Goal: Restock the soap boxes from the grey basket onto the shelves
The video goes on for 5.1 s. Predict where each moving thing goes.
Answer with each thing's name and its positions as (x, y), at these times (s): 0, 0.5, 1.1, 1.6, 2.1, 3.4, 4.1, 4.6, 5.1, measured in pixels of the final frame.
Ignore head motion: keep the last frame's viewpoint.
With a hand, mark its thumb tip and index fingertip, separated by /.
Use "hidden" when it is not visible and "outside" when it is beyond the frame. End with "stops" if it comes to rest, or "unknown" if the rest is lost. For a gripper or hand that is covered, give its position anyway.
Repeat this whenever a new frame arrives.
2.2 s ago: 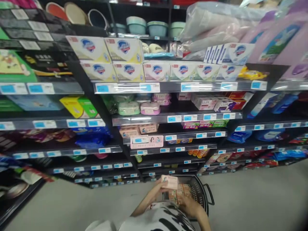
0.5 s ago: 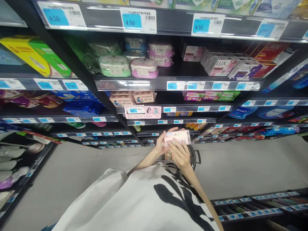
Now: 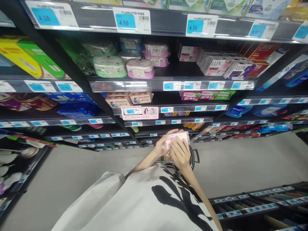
pink soap box: (177, 140) (188, 138) (177, 142) (151, 122) (142, 99) (142, 99) (144, 98) (139, 101) (139, 101)
left hand: (167, 135)/(179, 131) (182, 150)/(184, 133) (177, 147)/(178, 137) (154, 125)/(152, 117) (142, 101)/(143, 92) (141, 104)/(144, 94) (152, 105)/(152, 103) (160, 143)/(163, 139) (151, 163)/(151, 163)
right hand: (174, 149)/(168, 144) (191, 140)/(194, 137) (180, 146)/(185, 139) (171, 152)/(169, 148) (164, 162)/(162, 157) (163, 162)/(161, 157) (164, 162)/(162, 157) (177, 174)/(178, 172) (175, 189)/(175, 191)

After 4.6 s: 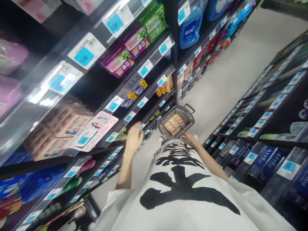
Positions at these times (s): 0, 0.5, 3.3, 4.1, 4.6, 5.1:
orange wrapped soap bar: hidden hidden (171, 132) (163, 141) (162, 127) (172, 123)
left hand: (143, 134)/(144, 128) (156, 149)/(157, 148) (174, 134)/(171, 132) unknown
right hand: (181, 138)/(181, 136) (188, 146)/(189, 147) (191, 147)/(191, 149) (165, 137)/(167, 133) (167, 122)/(169, 118) unknown

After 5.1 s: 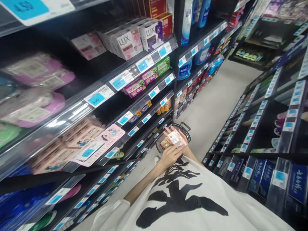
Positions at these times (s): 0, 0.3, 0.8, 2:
orange wrapped soap bar: (175, 137) (176, 138) (164, 135) (167, 140)
left hand: (179, 153)/(185, 151) (179, 153)/(184, 151) (158, 139)/(157, 141) (165, 146)/(163, 139)

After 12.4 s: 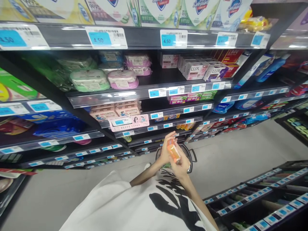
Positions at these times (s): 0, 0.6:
left hand: (179, 146)/(177, 137) (175, 162)/(180, 146)
right hand: (171, 156)/(175, 147) (188, 151)/(183, 149)

